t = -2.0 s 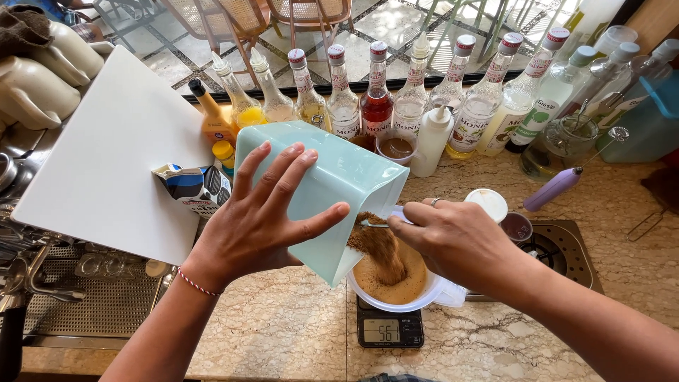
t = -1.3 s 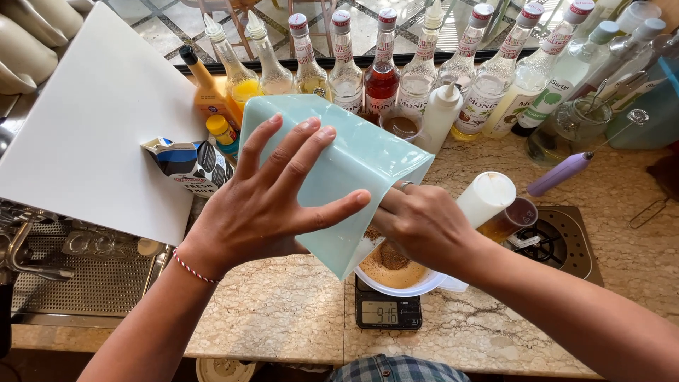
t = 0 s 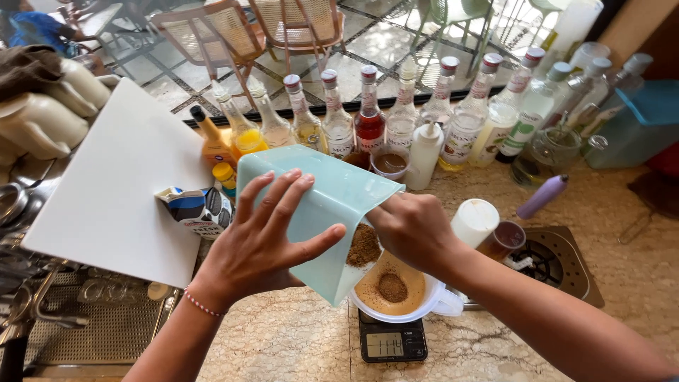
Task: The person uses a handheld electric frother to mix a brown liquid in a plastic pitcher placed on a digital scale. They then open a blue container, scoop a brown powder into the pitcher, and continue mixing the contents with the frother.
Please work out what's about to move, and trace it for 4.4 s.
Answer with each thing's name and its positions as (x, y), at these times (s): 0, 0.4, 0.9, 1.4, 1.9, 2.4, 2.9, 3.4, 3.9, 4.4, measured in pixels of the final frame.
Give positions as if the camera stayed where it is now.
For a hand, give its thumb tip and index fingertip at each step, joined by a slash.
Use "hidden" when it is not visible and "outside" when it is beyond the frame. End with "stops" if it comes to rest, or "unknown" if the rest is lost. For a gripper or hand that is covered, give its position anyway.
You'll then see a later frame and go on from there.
light blue container of brown powder: (318, 214) (315, 220) (316, 216) (322, 216) (311, 214) (310, 210) (313, 209) (325, 210) (329, 211) (334, 217)
long metal spoon: hidden hidden (383, 244) (374, 243) (365, 242) hidden hidden hidden hidden hidden
left hand: (310, 221)/(346, 227) (307, 230)/(348, 231) (311, 228)/(350, 228) (325, 233)/(358, 229) (310, 233)/(348, 228) (318, 234)/(348, 221) (319, 223)/(356, 224) (306, 218)/(333, 220) (331, 274)/(321, 213) (327, 274)/(318, 215)
right hand: (381, 213)/(379, 223) (376, 235)/(364, 233) (416, 245)/(398, 239) (350, 223)/(345, 217) (393, 249)/(373, 240) (403, 226)/(382, 219) (371, 230)/(369, 231) (356, 218)/(365, 233) (347, 216)/(345, 218) (339, 227)/(329, 214)

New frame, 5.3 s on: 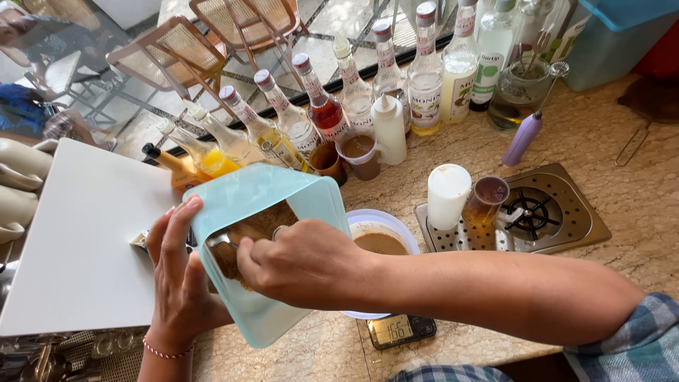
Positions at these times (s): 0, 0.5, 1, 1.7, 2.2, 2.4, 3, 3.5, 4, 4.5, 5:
light blue container of brown powder: (267, 242) (268, 239) (258, 237) (259, 236) (261, 227) (268, 230) (258, 234) (260, 235) (266, 226) (262, 230) (256, 236)
long metal spoon: (225, 241) hidden hidden (329, 240) (317, 242) hidden hidden hidden hidden hidden hidden
left hand: (247, 263)/(198, 250) (249, 270)/(206, 256) (261, 276)/(247, 248) (258, 257)/(292, 256) (257, 234)/(288, 242) (265, 238)/(295, 249) (268, 252)/(293, 254) (283, 260)/(300, 262) (267, 251)/(281, 254) (260, 255)/(268, 255) (250, 255)/(253, 248)
right hand: (266, 252)/(247, 241) (259, 255)/(248, 246) (296, 235)/(297, 237) (361, 237)/(338, 235) (332, 243)/(326, 240) (311, 244)/(317, 256) (371, 240)/(342, 235) (341, 233)/(346, 244) (317, 226)/(306, 234) (316, 232)/(312, 249) (296, 244)/(300, 255)

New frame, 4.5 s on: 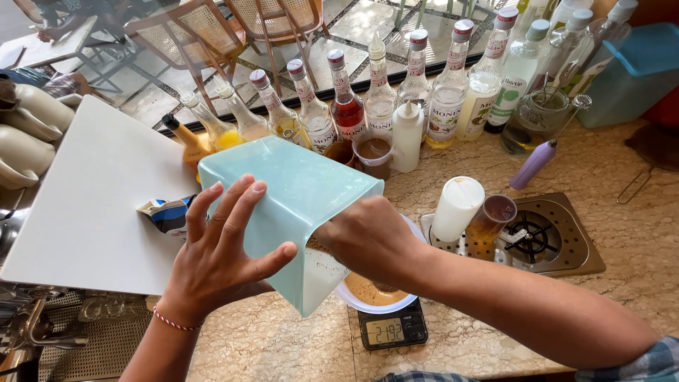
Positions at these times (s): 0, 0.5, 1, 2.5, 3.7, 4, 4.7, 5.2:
long metal spoon: hidden hidden hidden hidden (369, 235) (348, 205) hidden hidden
left hand: (285, 236)/(299, 236) (276, 235)/(284, 227) (270, 231)/(285, 229) (271, 231)/(291, 234) (278, 222)/(305, 227) (278, 221)/(305, 228) (273, 231)/(286, 222) (294, 291)/(271, 223)
right hand: (337, 224)/(330, 240) (317, 232)/(320, 243) (304, 236)/(310, 237) (332, 222)/(332, 238) (414, 247)/(388, 234) (381, 217)/(360, 203) (333, 221)/(326, 227) (316, 215)/(314, 225)

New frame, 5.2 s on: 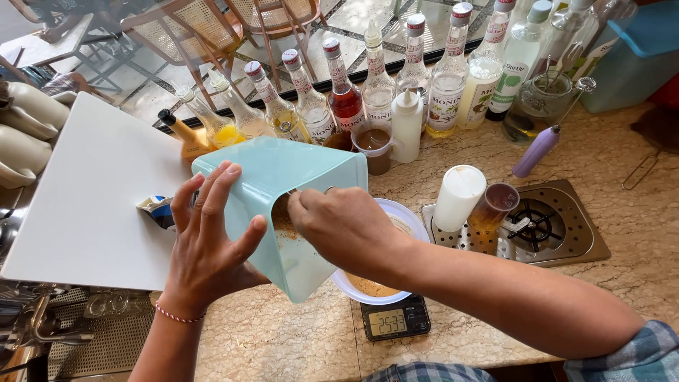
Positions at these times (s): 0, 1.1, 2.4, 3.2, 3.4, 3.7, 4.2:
long metal spoon: hidden hidden hidden (345, 216) (348, 220) (352, 225) (358, 233)
left hand: (292, 281)/(265, 212) (289, 286)/(272, 222) (291, 230)/(312, 234) (283, 214)/(310, 224) (287, 215)/(314, 229) (301, 231)/(321, 237) (287, 223)/(315, 232)
right hand: (314, 204)/(311, 214) (313, 207)/(313, 215) (332, 206)/(302, 205) (384, 223)/(360, 214) (347, 206)/(353, 221) (343, 215)/(338, 223) (399, 240)/(372, 232)

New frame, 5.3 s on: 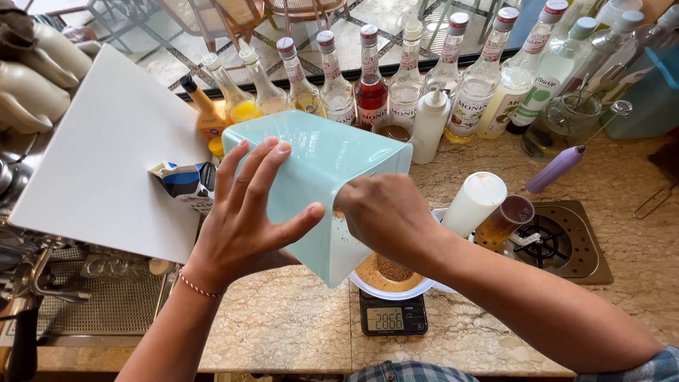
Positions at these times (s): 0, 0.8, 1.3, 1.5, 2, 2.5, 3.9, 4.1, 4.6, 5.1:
light blue container of brown powder: (316, 186) (321, 193) (318, 193) (314, 195) (311, 196) (312, 194) (311, 191) (310, 192) (311, 193) (245, 256)
long metal spoon: hidden hidden (370, 220) (387, 230) (404, 227) (396, 223) (410, 232) (408, 231) (404, 223) (292, 226)
left hand: (312, 244)/(323, 202) (296, 205)/(326, 206) (315, 249)/(330, 204) (295, 201)/(329, 204) (286, 189)/(322, 201) (288, 195)/(320, 203) (292, 189)/(323, 201) (289, 189)/(321, 201) (302, 250)/(310, 192) (234, 319)/(165, 203)
right hand: (356, 194)/(366, 212) (355, 207)/(357, 226) (408, 230)/(384, 218) (438, 239)/(404, 228) (459, 248)/(419, 224) (443, 243)/(415, 223) (449, 248)/(432, 236) (448, 246)/(429, 232) (442, 241)/(424, 223) (332, 226)/(320, 215)

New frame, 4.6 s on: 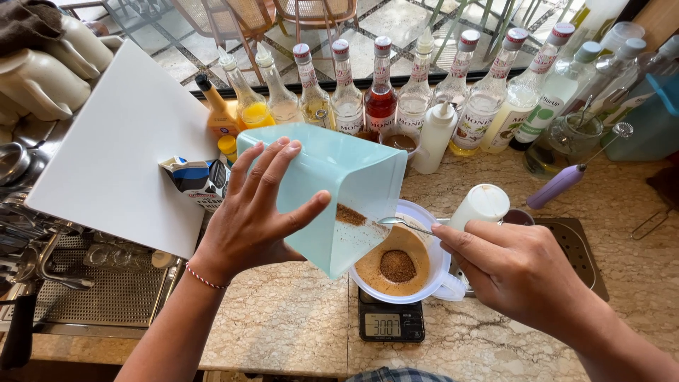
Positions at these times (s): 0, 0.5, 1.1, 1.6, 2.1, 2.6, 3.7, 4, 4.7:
light blue container of brown powder: (327, 193) (251, 256) (303, 227) (308, 216) (299, 267) outside outside outside outside
long metal spoon: (414, 227) (309, 224) (417, 221) (434, 234) (374, 248) (390, 363) outside outside outside
left hand: (314, 248)/(327, 192) (246, 311)/(186, 194) (320, 279)/(254, 203) (336, 260)/(291, 200) (294, 333)/(220, 227) outside/(316, 381) outside/(590, 346) outside/(623, 300) outside
right hand: (450, 247)/(434, 229) (351, 224)/(340, 213) (432, 224)/(429, 225) (451, 237)/(452, 237) (414, 259)/(403, 246) (411, 341)/(429, 345) outside outside outside

